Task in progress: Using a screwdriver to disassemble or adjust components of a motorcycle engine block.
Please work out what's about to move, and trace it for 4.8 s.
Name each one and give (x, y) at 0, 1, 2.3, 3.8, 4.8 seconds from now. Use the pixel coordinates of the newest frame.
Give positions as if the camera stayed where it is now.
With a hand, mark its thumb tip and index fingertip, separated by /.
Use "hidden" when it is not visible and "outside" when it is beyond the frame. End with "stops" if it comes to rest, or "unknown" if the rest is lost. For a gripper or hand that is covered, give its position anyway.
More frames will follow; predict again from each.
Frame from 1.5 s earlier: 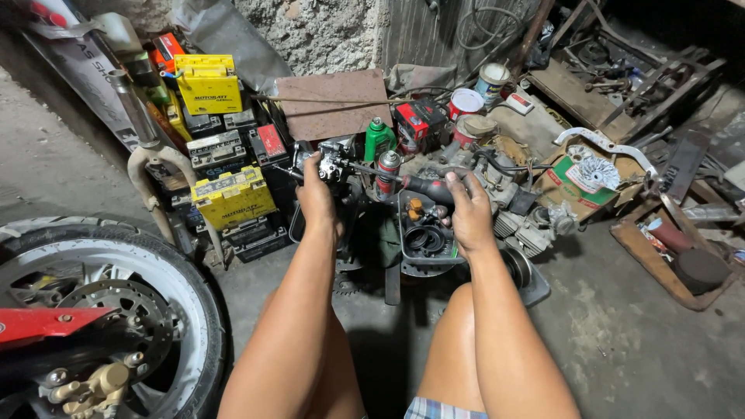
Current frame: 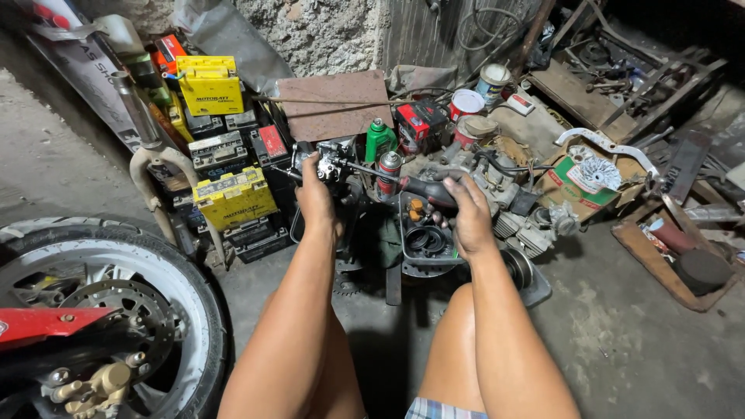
right hand: (449, 176)/(441, 176) (442, 179)/(443, 177) (454, 172)/(446, 177) (454, 173)/(457, 170) (457, 185)/(459, 174)

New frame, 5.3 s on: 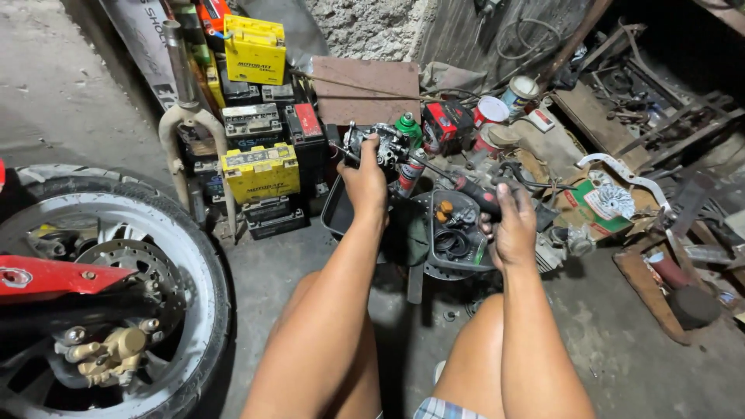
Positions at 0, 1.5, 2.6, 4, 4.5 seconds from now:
left hand: (375, 137)/(353, 157) (365, 136)/(347, 156) (363, 141)/(347, 159) stops

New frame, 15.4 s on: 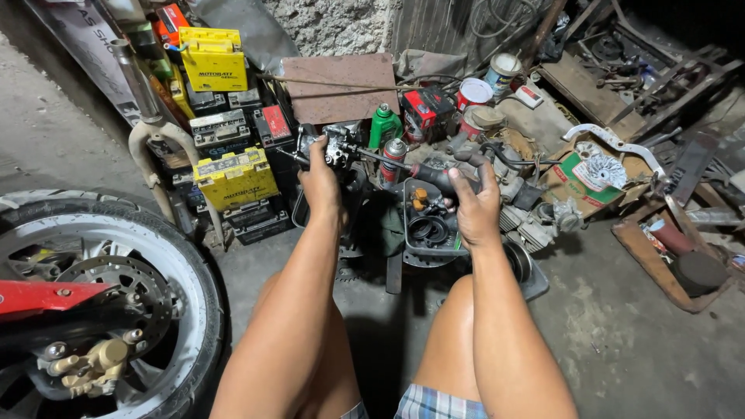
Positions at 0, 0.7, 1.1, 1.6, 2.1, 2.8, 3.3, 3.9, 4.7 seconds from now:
right hand: (454, 165)/(460, 153) (469, 162)/(458, 163) (462, 167)/(462, 160) (469, 160)/(453, 164) (462, 165)/(456, 160) (466, 164)/(458, 161) (459, 168)/(455, 160) (461, 166)/(463, 154) (471, 169)/(475, 156)

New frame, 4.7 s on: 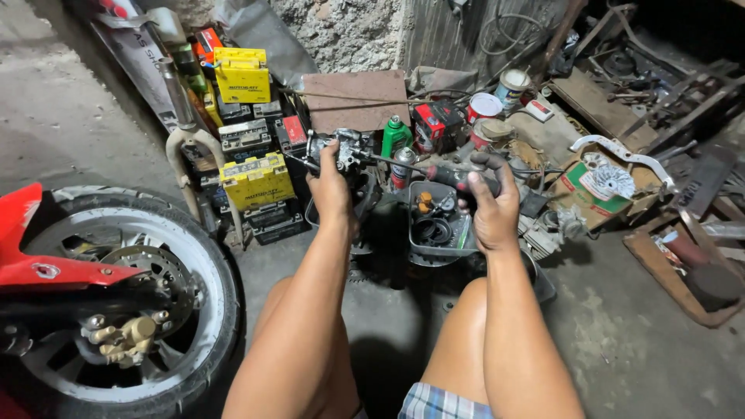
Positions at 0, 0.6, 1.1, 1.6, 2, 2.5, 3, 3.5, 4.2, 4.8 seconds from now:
silver metal carburetor: (341, 150) (335, 149) (351, 144) (365, 140) (345, 139) (332, 142) (329, 143) (337, 133) (340, 123) (333, 134)
screwdriver with black and red handle: (436, 173) (440, 175) (454, 182) (464, 173) (445, 175) (434, 174) (434, 174) (438, 170) (441, 165) (425, 159)
left hand: (331, 145)/(324, 165) (321, 137)/(317, 158) (339, 134)/(333, 150) (350, 122)/(355, 139) (331, 123)/(330, 143) (319, 124)/(321, 146) (316, 125)/(318, 148) (326, 115)/(318, 136) (333, 107)/(317, 137) (318, 123)/(321, 144)
right hand: (473, 170)/(477, 159) (478, 173)/(482, 158) (493, 179)/(491, 168) (502, 170)/(504, 161) (488, 166)/(481, 169) (484, 167)/(474, 160) (477, 173)/(478, 158) (472, 174)/(473, 164) (492, 160)/(477, 161) (462, 157)/(462, 154)

